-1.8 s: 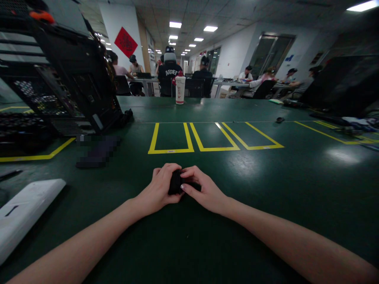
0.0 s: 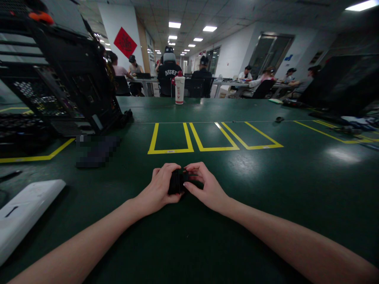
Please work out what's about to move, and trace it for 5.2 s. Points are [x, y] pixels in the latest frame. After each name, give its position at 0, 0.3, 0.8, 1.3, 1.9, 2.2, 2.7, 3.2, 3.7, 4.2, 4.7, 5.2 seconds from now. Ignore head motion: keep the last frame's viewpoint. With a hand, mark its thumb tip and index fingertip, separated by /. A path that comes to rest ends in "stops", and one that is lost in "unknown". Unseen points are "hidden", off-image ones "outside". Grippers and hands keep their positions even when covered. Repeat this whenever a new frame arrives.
right hand: [187, 185]/[186, 172] [181, 189]/[181, 175] [182, 185]/[180, 177] [182, 185]/[179, 179] [182, 180]/[179, 176] [182, 184]/[180, 179] [181, 183]/[179, 180] [181, 182]/[179, 174] [182, 181]/[181, 177] [183, 182]/[181, 179] [183, 188]/[180, 179] [183, 192]/[180, 178]

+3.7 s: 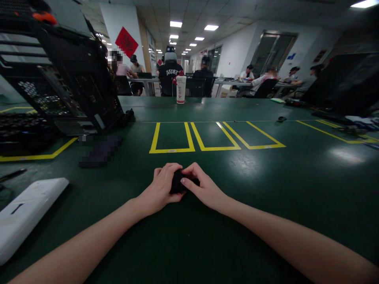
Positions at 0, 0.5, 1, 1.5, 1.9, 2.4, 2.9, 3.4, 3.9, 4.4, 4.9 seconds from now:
right hand: [183, 180]/[182, 176] [184, 181]/[182, 178] [184, 187]/[182, 178] [184, 191]/[182, 177] [183, 184]/[181, 175] [183, 181]/[182, 174] [185, 183]/[184, 176] [185, 185]/[184, 177] [185, 190]/[184, 177] [184, 188]/[183, 177] [184, 185]/[182, 174]

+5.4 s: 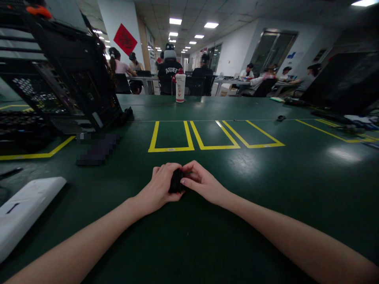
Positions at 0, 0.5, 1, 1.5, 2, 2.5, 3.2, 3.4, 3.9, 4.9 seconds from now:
right hand: [183, 181]/[181, 172] [183, 181]/[182, 175] [184, 183]/[183, 175] [184, 186]/[183, 175] [184, 192]/[182, 174] [183, 186]/[180, 172] [184, 189]/[182, 174] [184, 184]/[182, 174] [184, 191]/[183, 175] [184, 187]/[181, 172]

